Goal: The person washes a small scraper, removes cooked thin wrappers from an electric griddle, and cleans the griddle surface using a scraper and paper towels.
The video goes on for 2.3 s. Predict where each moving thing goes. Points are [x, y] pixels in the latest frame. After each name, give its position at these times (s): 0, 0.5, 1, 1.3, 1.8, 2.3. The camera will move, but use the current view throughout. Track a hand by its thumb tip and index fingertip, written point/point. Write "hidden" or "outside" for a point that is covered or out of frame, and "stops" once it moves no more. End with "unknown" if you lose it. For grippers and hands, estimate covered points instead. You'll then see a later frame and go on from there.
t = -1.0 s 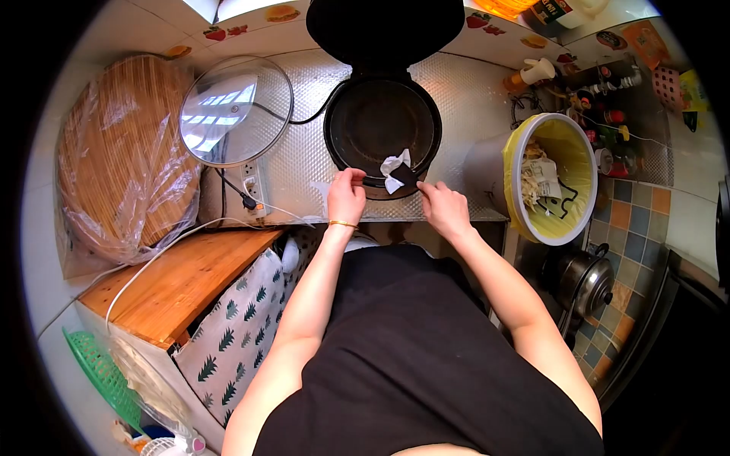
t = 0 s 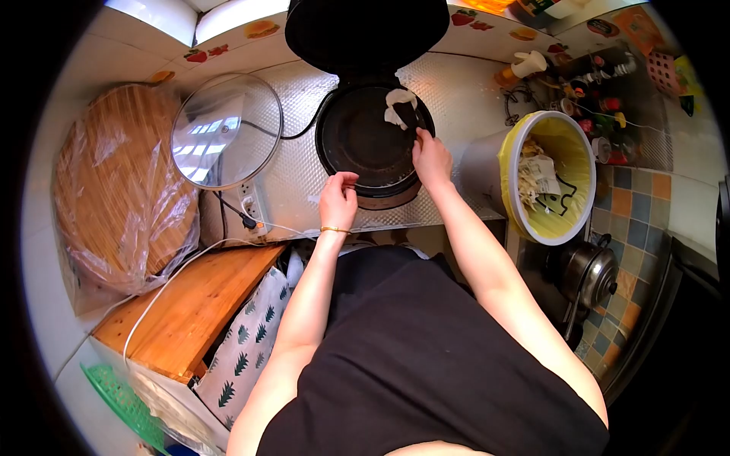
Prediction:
small dark scraper with wooden handle: [411, 120] [416, 181] [438, 177] stops
crumpled white paper towel: [398, 107] [405, 167] [404, 168] [407, 167] [403, 166] [381, 157]
left hand: [348, 188]/[353, 179] [371, 184]/[377, 173] [393, 173]/[397, 161] [398, 174]/[400, 168] [403, 182]/[399, 174] [364, 152]/[368, 150]
right hand: [417, 143]/[419, 132] [421, 202]/[425, 191] [444, 194]/[446, 185] [449, 205]/[449, 198] [445, 202]/[449, 193] [447, 202]/[449, 192]

